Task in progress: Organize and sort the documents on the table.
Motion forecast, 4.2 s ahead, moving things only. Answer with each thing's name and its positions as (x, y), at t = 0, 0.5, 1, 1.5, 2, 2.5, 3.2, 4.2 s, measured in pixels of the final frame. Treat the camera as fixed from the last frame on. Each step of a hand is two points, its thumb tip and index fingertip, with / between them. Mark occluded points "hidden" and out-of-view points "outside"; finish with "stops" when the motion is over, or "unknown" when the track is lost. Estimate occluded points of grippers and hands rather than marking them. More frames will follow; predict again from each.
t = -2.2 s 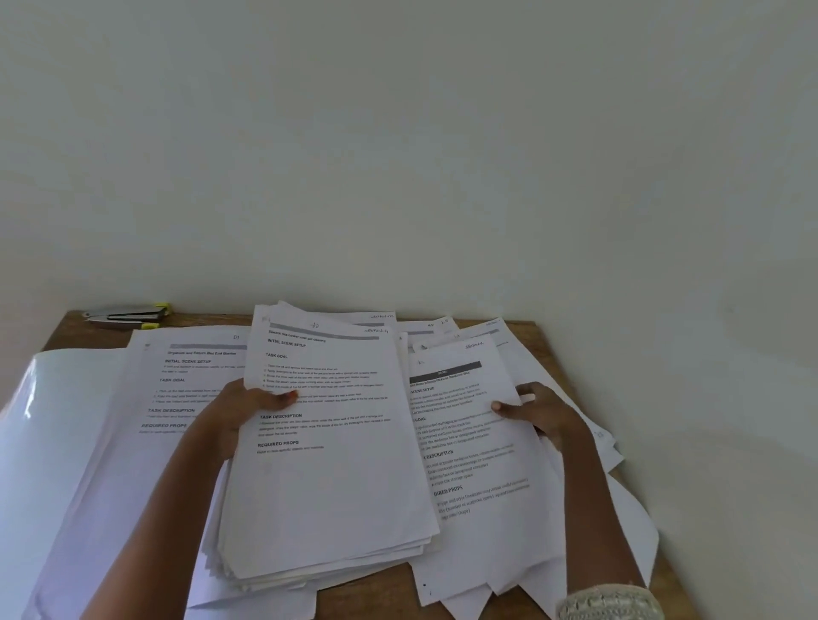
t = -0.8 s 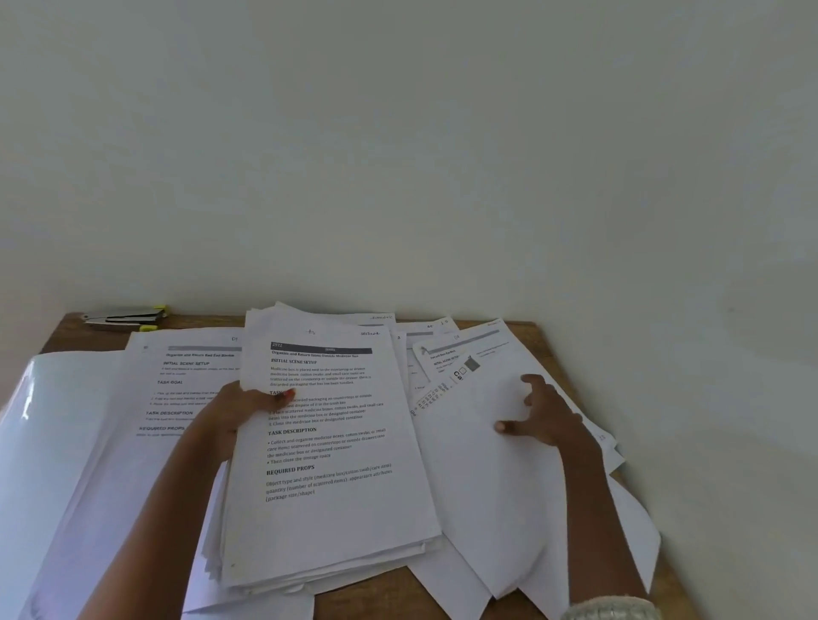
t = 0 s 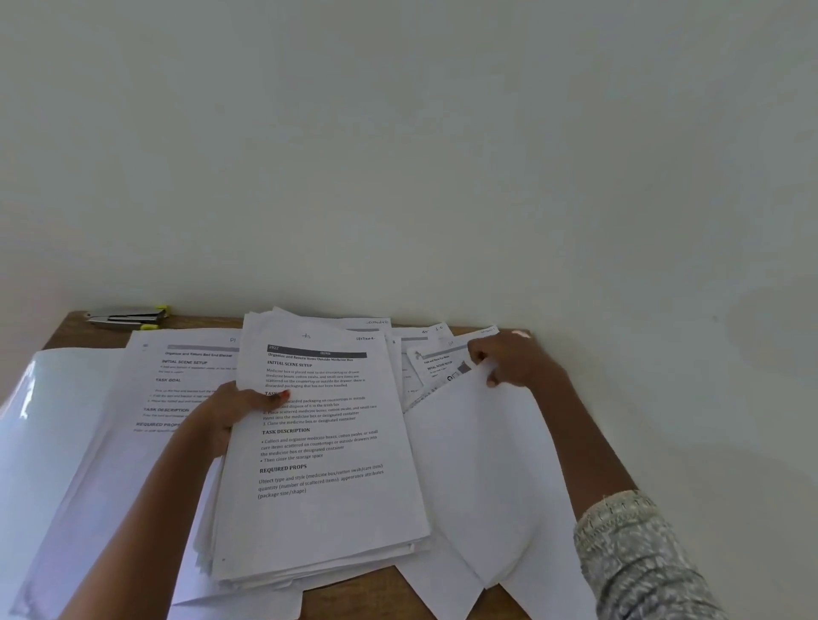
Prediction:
thick stack of printed papers: (317, 450) (315, 449) (291, 454) (277, 456) (268, 460) (270, 457) (319, 440) (297, 440)
printed sheet with dark header bar: (320, 447) (317, 447) (291, 448) (275, 453) hidden hidden hidden hidden
few printed sheets with grey header: (476, 467) (450, 459) (420, 450) (403, 440) (375, 407) (382, 446) (328, 432) (303, 431)
"Clean Glasses" instruction sheet: hidden (466, 409) (466, 409) (466, 409) (466, 409) (466, 409) (466, 409) (531, 331)
left hand: (293, 405)/(291, 387) (292, 405)/(291, 389) (291, 405)/(289, 392) (291, 403)/(287, 391) (285, 384)/(278, 384) (294, 390)/(283, 386) (299, 397)/(288, 375) (266, 402)/(262, 385)

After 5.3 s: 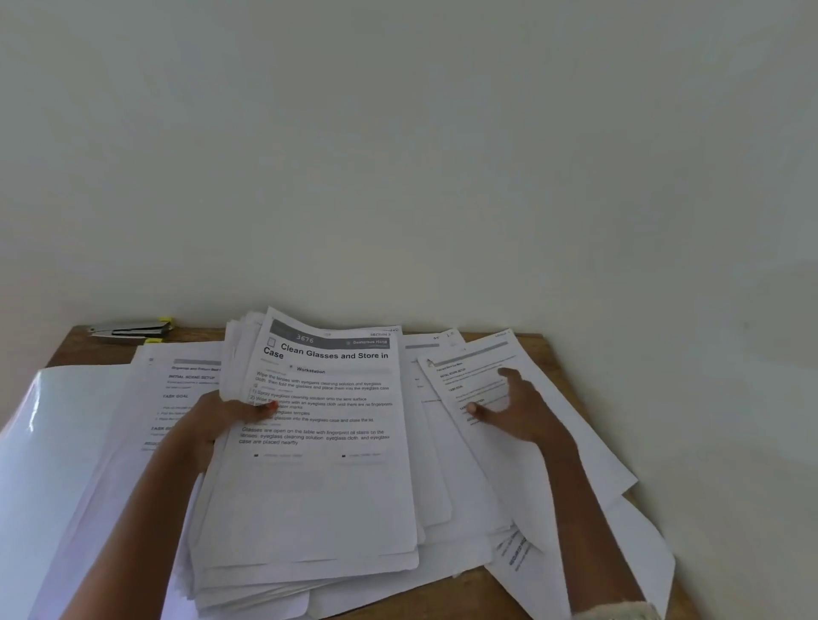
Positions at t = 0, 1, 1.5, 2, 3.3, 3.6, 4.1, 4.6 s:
thick stack of printed papers: (307, 463) (309, 460) (362, 332) (374, 361) outside (66, 489) (118, 481) (150, 482)
printed text sheet: (530, 441) (319, 445) (370, 332) (359, 386) (8, 464) (97, 475) (149, 469) hidden
thin bundle of printed sheets: (128, 467) (128, 467) (128, 467) (128, 467) (226, 481) (279, 468) (339, 311) (165, 470)
left hand: (281, 416)/(273, 398) (274, 388)/(274, 382) (306, 336)/(307, 282) (327, 353)/(327, 288) outside (1, 455)/(44, 436) (64, 459)/(88, 424) (22, 391)/(83, 402)
right hand: (464, 409)/(502, 373) (287, 399)/(274, 394) (417, 349)/(435, 302) (431, 373)/(440, 339) (270, 438)/(336, 403) (281, 427)/(300, 420) (432, 283)/(434, 269) (248, 415)/(252, 400)

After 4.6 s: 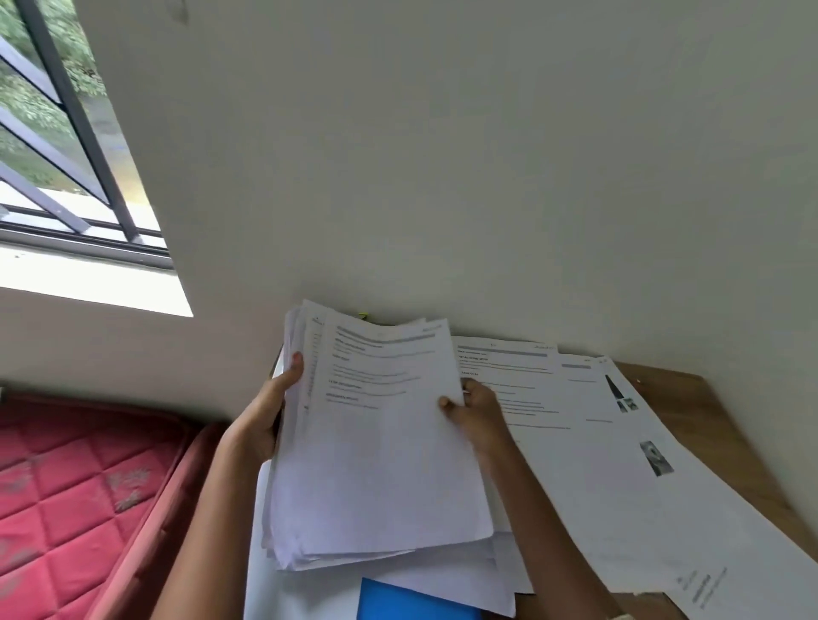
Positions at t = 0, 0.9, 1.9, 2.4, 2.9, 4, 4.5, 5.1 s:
thick stack of printed papers: (371, 441) (378, 443) (422, 453) (385, 482) (407, 455) (402, 453) (398, 461) (393, 450)
printed text sheet: (530, 428) (521, 383) (427, 451) (375, 480) hidden hidden hidden hidden
printed text sheet: (594, 441) (594, 441) (588, 451) (490, 439) (415, 454) (411, 453) (401, 463) hidden
printed sheets with numbered black-corner page: hidden hidden hidden (586, 475) (586, 475) (618, 336) (495, 369) (400, 428)
left hand: (302, 352)/(327, 369) (342, 409)/(343, 388) (388, 410)/(388, 391) (385, 403)/(381, 399) (372, 412)/(372, 399) (365, 416)/(362, 401) (366, 400)/(364, 402) (366, 407)/(364, 387)
right hand: (436, 403)/(441, 391) (497, 381)/(492, 370) (518, 440)/(524, 424) (398, 422)/(404, 404) (533, 405)/(543, 387) (661, 302)/(673, 301) (525, 364)/(532, 364) (495, 379)/(496, 392)

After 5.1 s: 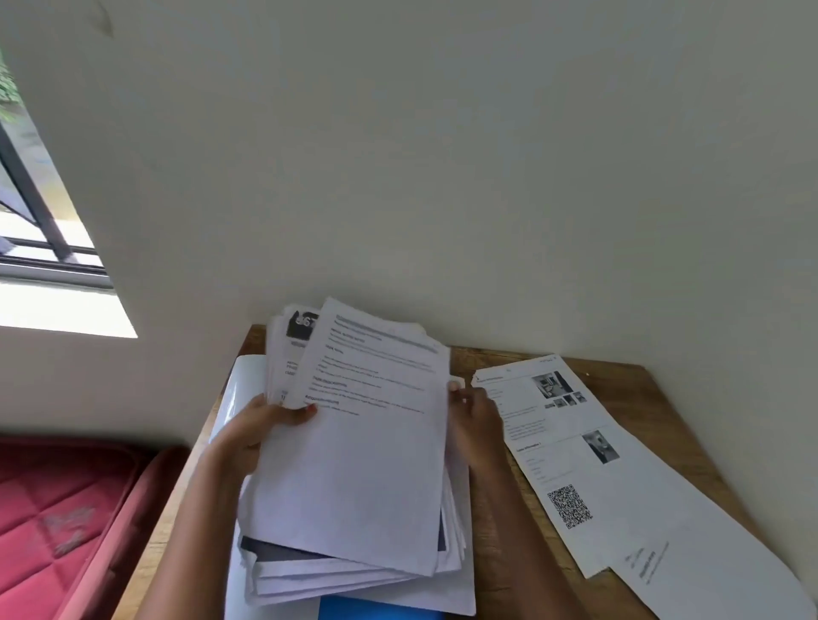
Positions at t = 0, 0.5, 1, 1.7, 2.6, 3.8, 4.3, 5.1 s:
thick stack of printed papers: (351, 460) (244, 429) (275, 429) (379, 461) (379, 471) (383, 469) (378, 471) (384, 464)
printed sheets with numbered black-corner page: (358, 437) (244, 396) (276, 410) (382, 446) (374, 453) hidden hidden hidden
printed sheet with blue spots: hidden (397, 456) (504, 402) (532, 445) (466, 378) (384, 457) (380, 459) hidden
printed text sheet: (458, 556) (449, 561) (558, 531) (555, 554) (555, 481) (555, 444) (503, 377) (383, 448)
left hand: (321, 418)/(320, 399) (188, 397)/(205, 386) (229, 405)/(241, 385) (352, 426)/(349, 401) (362, 417)/(346, 408) (360, 432)/(345, 414) (356, 432)/(347, 417) (366, 443)/(349, 416)
right hand: (449, 381)/(453, 394) (412, 437)/(460, 410) (554, 402)/(559, 391) (565, 442)/(581, 436) (508, 385)/(496, 383) (596, 421)/(611, 419) (534, 378)/(530, 377) (537, 400)/(586, 386)

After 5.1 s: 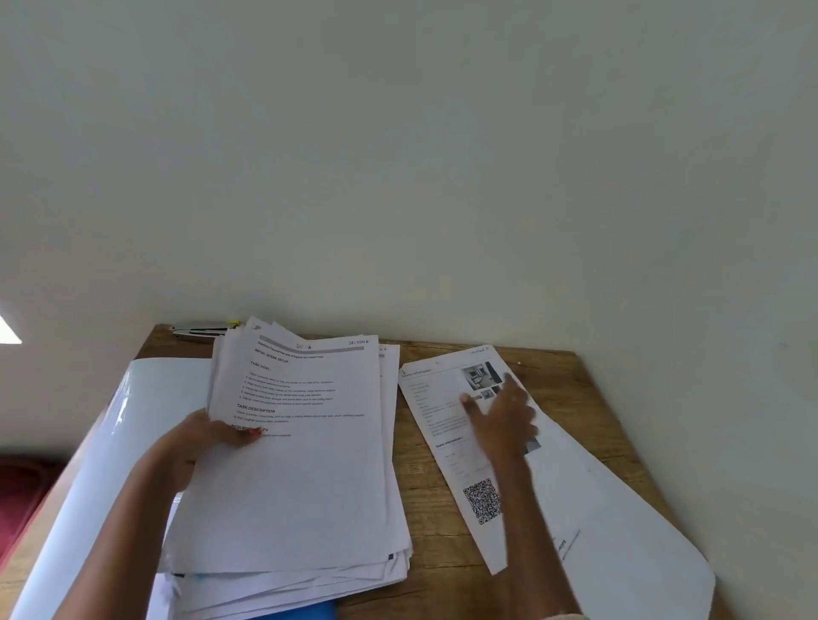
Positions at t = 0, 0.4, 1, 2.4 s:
sheet with photos and QR code: (486, 454) (488, 454) (476, 347) (305, 477)
printed sheet with grey header bar: (633, 537) (633, 537) (633, 537) (580, 549)
right hand: (460, 392)/(510, 376) (501, 426)/(531, 413) (528, 349)/(519, 348) (508, 451)/(545, 417)

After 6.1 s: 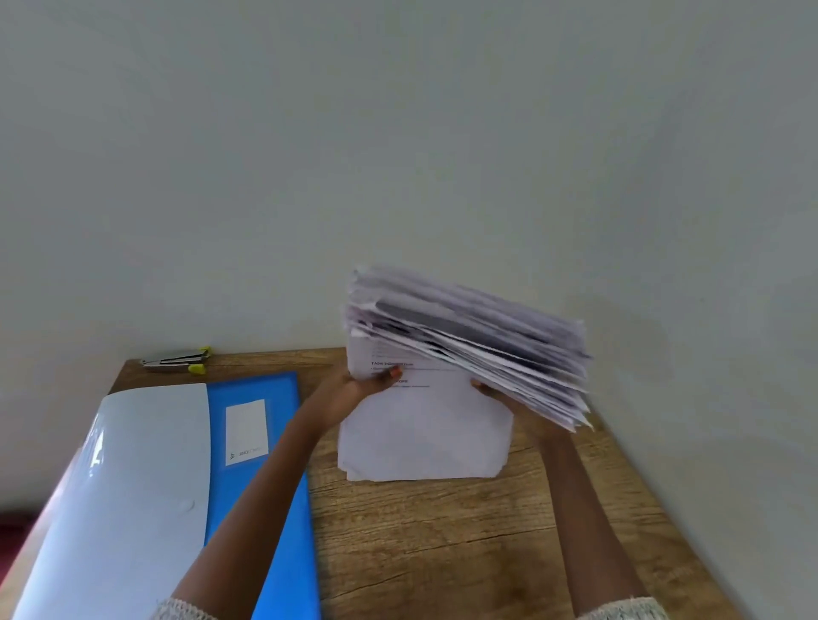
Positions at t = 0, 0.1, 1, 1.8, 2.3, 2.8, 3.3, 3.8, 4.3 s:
thick stack of printed papers: (441, 377) (439, 355) (350, 474) (343, 449) (345, 456) (346, 456) (348, 458) (352, 470) (338, 467)
sheet with photos and QR code: hidden hidden hidden hidden hidden (349, 452) (350, 455) (357, 463) (463, 414)
printed sheet with grey header bar: (428, 415) (433, 393) (353, 473) (363, 440) (378, 449) (509, 425) stops
left hand: (407, 371)/(405, 354) (407, 354)/(402, 328) (312, 469)/(318, 439) (296, 438)/(311, 444) (294, 440)/(307, 443) (286, 443)/(302, 442) (285, 440)/(302, 440) (292, 435)/(304, 439) (285, 430)/(301, 435)

